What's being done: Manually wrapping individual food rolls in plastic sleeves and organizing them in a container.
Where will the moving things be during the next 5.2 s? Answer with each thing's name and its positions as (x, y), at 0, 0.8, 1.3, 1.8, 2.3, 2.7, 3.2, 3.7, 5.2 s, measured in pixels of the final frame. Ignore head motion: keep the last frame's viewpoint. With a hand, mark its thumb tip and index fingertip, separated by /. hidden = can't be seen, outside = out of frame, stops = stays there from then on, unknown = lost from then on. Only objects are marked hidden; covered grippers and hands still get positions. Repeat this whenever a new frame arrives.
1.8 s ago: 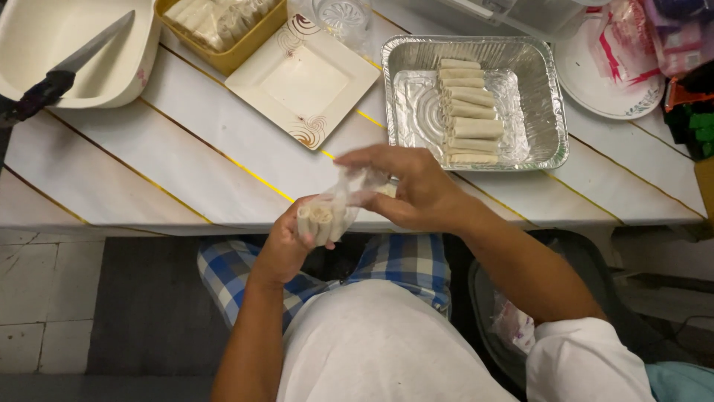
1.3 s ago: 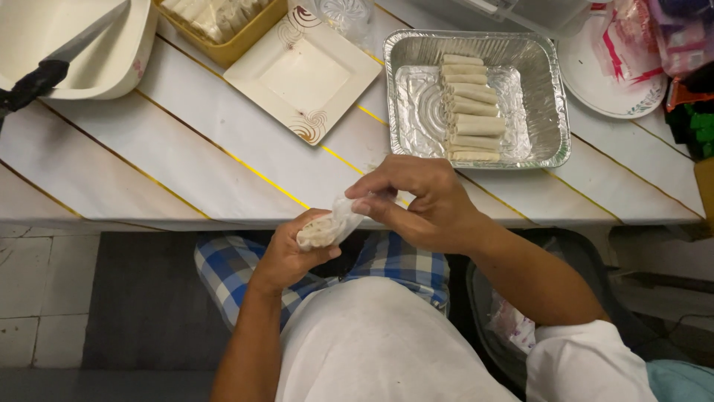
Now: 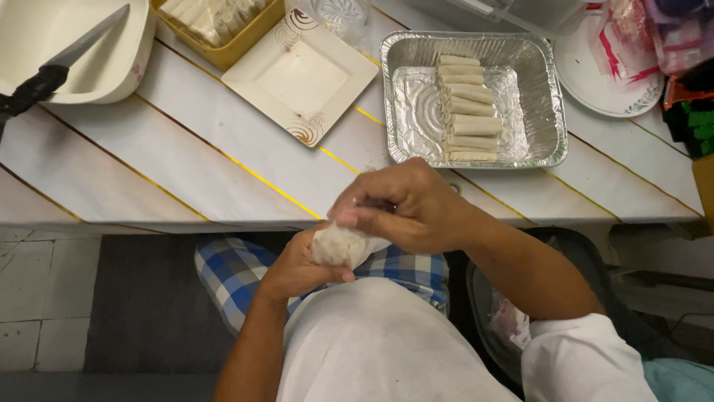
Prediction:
clear plastic sleeve filled with spring rolls: (340, 246) (332, 237) (317, 212) (287, 202) (281, 196) (280, 195) (285, 196) (287, 196) (283, 200)
left hand: (352, 279)/(351, 241) (342, 264)/(339, 220) (313, 216)/(328, 197) (281, 200)/(283, 184) (263, 185)/(262, 172) (263, 218)/(247, 176) (260, 218)/(250, 202) (254, 219)/(249, 220) (365, 240)/(361, 243)
right hand: (339, 214)/(332, 218) (338, 208)/(330, 196) (319, 102)/(321, 90) (362, 134)/(361, 135) (351, 170)/(347, 161) (364, 173)/(362, 165) (380, 200)/(376, 171) (371, 210)/(381, 185) (330, 238)/(330, 225)

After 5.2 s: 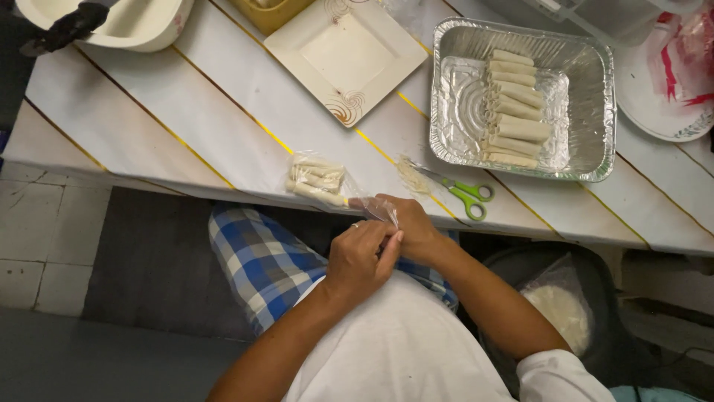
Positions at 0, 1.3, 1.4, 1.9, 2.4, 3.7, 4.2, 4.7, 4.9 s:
clear plastic sleeve filled with spring rolls: (319, 181) (314, 176) (316, 174) (318, 177) (318, 177) (319, 183) (314, 187) (342, 220) (359, 232)
left hand: (401, 234)/(396, 236) (288, 188)/(281, 167) (291, 191)/(284, 171) (293, 196)/(282, 182) (297, 196)/(284, 171) (329, 196)/(310, 163) (338, 193)/(305, 165) (331, 248)/(352, 189) (342, 262)/(364, 207)
right hand: (361, 226)/(361, 212) (350, 221)/(336, 198) (355, 217)/(342, 191) (360, 214)/(347, 194) (358, 216)/(347, 193) (373, 183)/(361, 190) (334, 168)/(326, 164) (348, 183)/(345, 202) (365, 176)/(376, 196)

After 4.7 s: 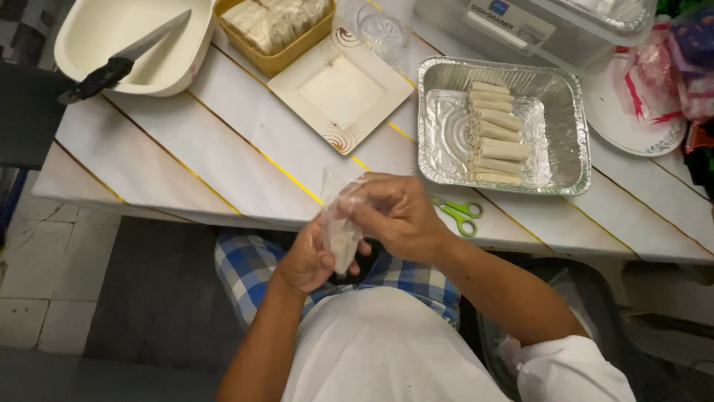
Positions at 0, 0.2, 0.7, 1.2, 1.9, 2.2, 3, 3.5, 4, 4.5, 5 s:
clear plastic sleeve filled with spring rolls: (340, 237) (357, 248) (398, 264) (396, 266) (377, 252) (343, 237) (303, 185) (221, 96) outside outside outside
left hand: (331, 264)/(349, 211) (342, 277)/(362, 227) (383, 293)/(396, 257) (403, 303)/(403, 253) (396, 274)/(388, 233) (358, 247)/(346, 228) (310, 190)/(300, 172) (213, 89)/(202, 85) outside outside outside
right hand: (344, 202)/(342, 218) (359, 196)/(369, 214) (398, 226)/(443, 243) (401, 220)/(417, 216) (374, 242)/(382, 241) (370, 219)/(355, 232) (322, 199)/(311, 182) (336, 201)/(329, 171) (332, 202)/(326, 180) (335, 209)/(329, 189) (335, 211)/(328, 194)

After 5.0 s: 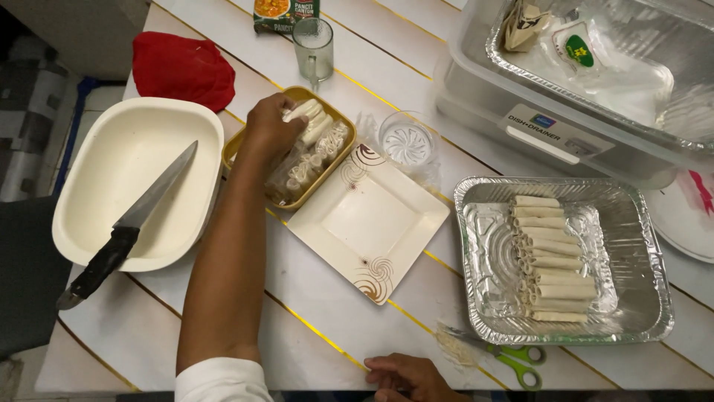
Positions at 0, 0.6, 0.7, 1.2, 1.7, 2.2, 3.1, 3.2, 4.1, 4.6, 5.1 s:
left hand: (304, 118)/(295, 111) (309, 133)/(298, 111) (309, 134)/(300, 113) (271, 109)/(278, 93) (301, 126)/(283, 114) (322, 131)/(293, 126) (291, 107)/(272, 106) (291, 109)/(275, 109) (304, 124)/(297, 116) (315, 132)/(281, 116) (247, 128)/(236, 116)
right hand: (379, 394)/(367, 365) (377, 393)/(366, 368) (376, 395)/(368, 369) (376, 393)/(368, 370) (377, 394)/(366, 373) (377, 393)/(366, 371) (380, 395)/(369, 373) (381, 395)/(370, 372) (381, 396)/(370, 374) (379, 396)/(368, 374) (380, 400)/(369, 380)

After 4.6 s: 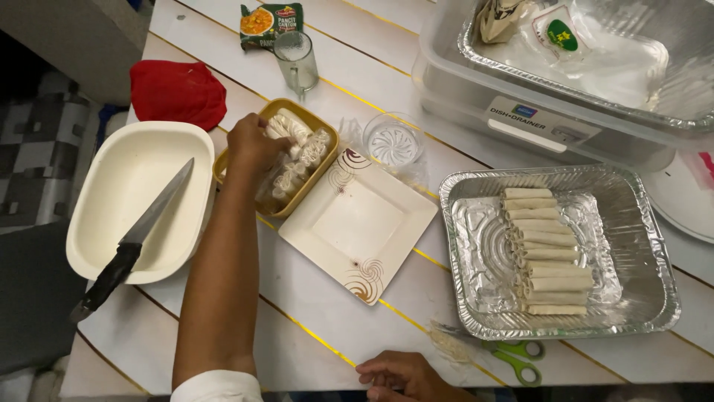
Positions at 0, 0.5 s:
left hand: (297, 141)/(265, 128) (225, 143)/(216, 133)

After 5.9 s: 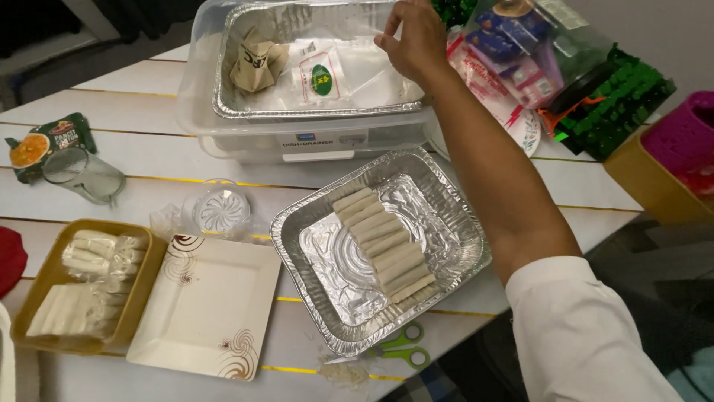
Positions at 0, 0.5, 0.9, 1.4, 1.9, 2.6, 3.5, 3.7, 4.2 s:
empty clear plastic sleeve: (379, 69) (395, 46) (394, 79) outside outside outside outside outside outside
right hand: (377, 38)/(391, 38) (405, 5)/outside (376, 68)/(390, 16) outside outside outside outside outside outside

